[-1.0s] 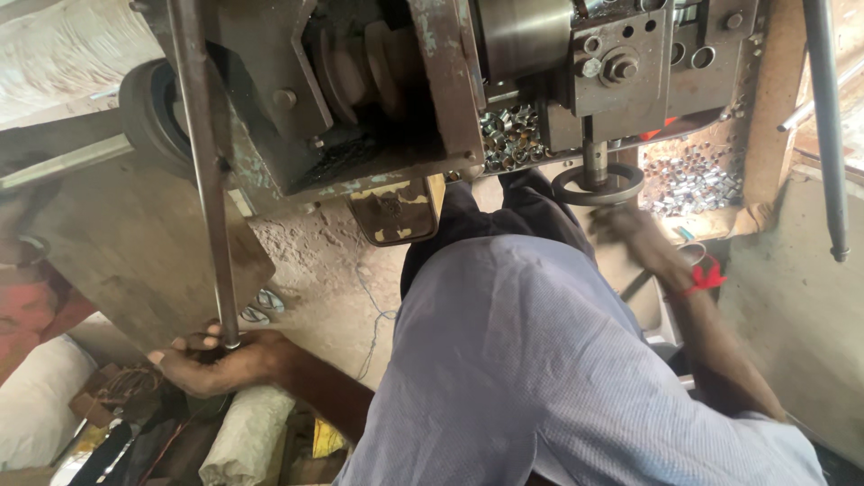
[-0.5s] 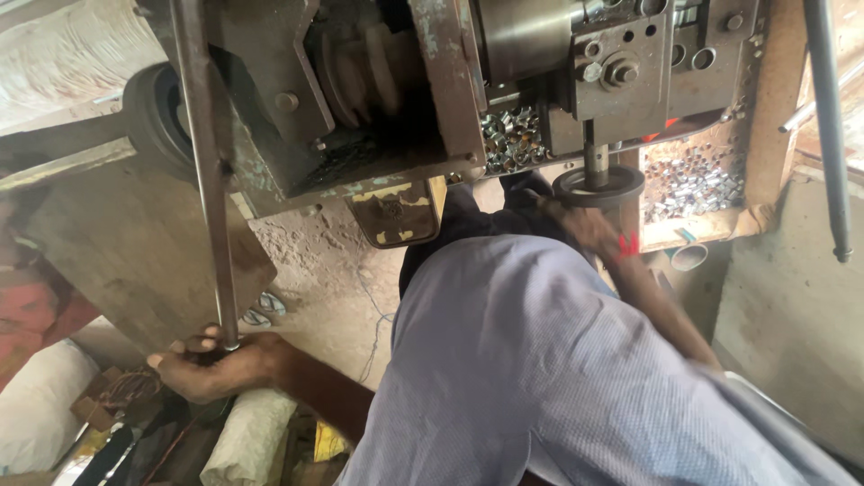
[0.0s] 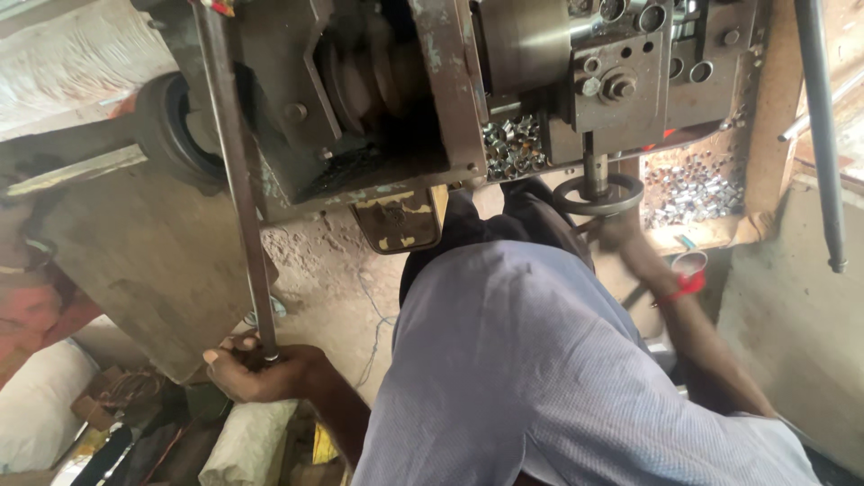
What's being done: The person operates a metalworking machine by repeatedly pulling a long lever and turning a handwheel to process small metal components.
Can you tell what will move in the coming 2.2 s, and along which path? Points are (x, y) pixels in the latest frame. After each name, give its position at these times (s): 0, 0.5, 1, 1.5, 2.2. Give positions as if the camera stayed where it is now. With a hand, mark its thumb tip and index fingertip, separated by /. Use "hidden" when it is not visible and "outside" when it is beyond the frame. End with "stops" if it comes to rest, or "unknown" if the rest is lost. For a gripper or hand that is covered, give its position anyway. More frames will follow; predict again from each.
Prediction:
left hand: (235, 347)/(226, 351) (179, 365)/(176, 357) (214, 342)/(178, 363) (227, 337)/(190, 360) (218, 339)/(181, 362)
right hand: (591, 215)/(587, 203) (570, 215)/(569, 207) (603, 206)/(597, 213) (697, 176)/(653, 212) (597, 205)/(595, 204)

